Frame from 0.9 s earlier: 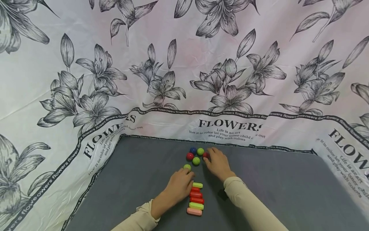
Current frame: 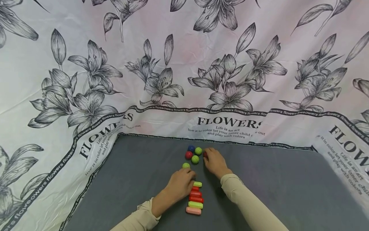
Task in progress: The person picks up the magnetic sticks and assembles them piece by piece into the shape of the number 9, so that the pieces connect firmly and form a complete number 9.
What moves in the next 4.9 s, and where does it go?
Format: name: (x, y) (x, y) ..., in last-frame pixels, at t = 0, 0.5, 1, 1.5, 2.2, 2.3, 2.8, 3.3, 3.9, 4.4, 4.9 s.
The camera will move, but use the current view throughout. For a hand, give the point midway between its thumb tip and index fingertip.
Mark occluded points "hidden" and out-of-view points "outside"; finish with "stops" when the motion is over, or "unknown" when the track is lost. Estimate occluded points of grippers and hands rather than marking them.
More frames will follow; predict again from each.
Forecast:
red magnetic ball: (205, 155) (210, 158) (212, 170) (209, 178) stops
left hand: (197, 178) (196, 180) (196, 179) (197, 180) (199, 180) (199, 180) (198, 181) (200, 181) (200, 179) (187, 163) (188, 165)
right hand: (206, 154) (212, 158) (211, 170) (208, 180) stops

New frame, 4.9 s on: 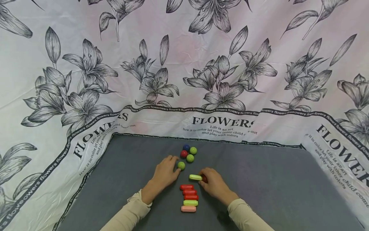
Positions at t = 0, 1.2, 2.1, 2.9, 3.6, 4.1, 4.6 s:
green magnetic ball: (181, 166) (184, 169) (184, 174) (185, 175) (185, 175) (186, 177) (186, 174)
left hand: (183, 163) (187, 169) (188, 175) (188, 175) (189, 175) (191, 180) (192, 183)
right hand: (201, 178) (200, 178) (200, 178) (200, 178) (197, 177) (193, 177) (191, 176)

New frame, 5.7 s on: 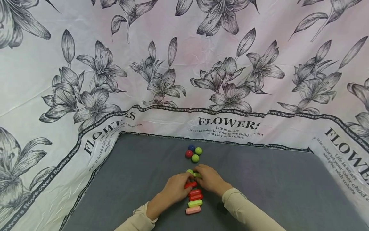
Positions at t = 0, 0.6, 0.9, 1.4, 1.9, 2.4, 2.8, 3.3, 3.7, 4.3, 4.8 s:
left hand: (195, 182) (189, 178) (188, 178) (189, 179) (191, 179) (191, 178) (190, 179) (187, 181) stops
right hand: (197, 175) (197, 175) (197, 176) (197, 176) (197, 176) (196, 176) (200, 169) (203, 153) (202, 152) stops

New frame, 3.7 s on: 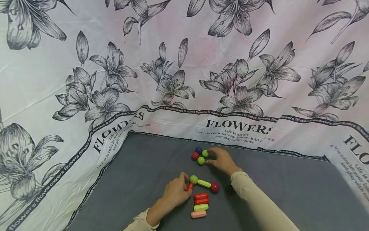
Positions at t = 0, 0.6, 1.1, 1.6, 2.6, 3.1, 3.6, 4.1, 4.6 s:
green magnetic ball: (205, 153) (205, 155) (206, 156) (213, 159) (203, 176) (198, 188) (189, 201) (188, 201) (190, 198)
right hand: (210, 155) (206, 155) (207, 156) (213, 158) (204, 176) (198, 187) (189, 200) (188, 200) (190, 197)

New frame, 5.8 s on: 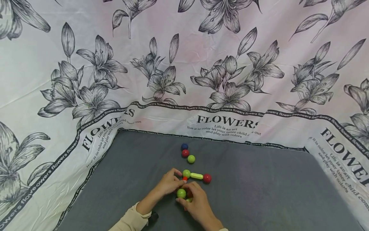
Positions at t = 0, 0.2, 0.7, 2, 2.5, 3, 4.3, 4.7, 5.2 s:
right hand: (182, 193) (182, 193) (182, 194) (193, 189) (201, 187) (197, 187) (194, 187) (192, 193) (192, 194)

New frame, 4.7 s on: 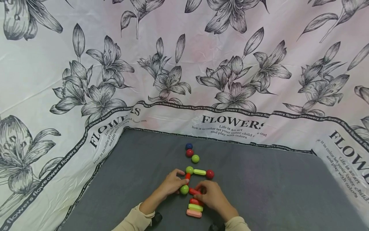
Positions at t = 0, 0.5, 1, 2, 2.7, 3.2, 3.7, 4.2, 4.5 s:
left hand: (190, 177) (190, 177) (190, 176) (189, 177) (189, 178) (189, 178) (188, 176) (189, 164) (191, 162)
right hand: (196, 192) (196, 193) (196, 192) (196, 191) (196, 192) (196, 192) (200, 188) (200, 199) (200, 200)

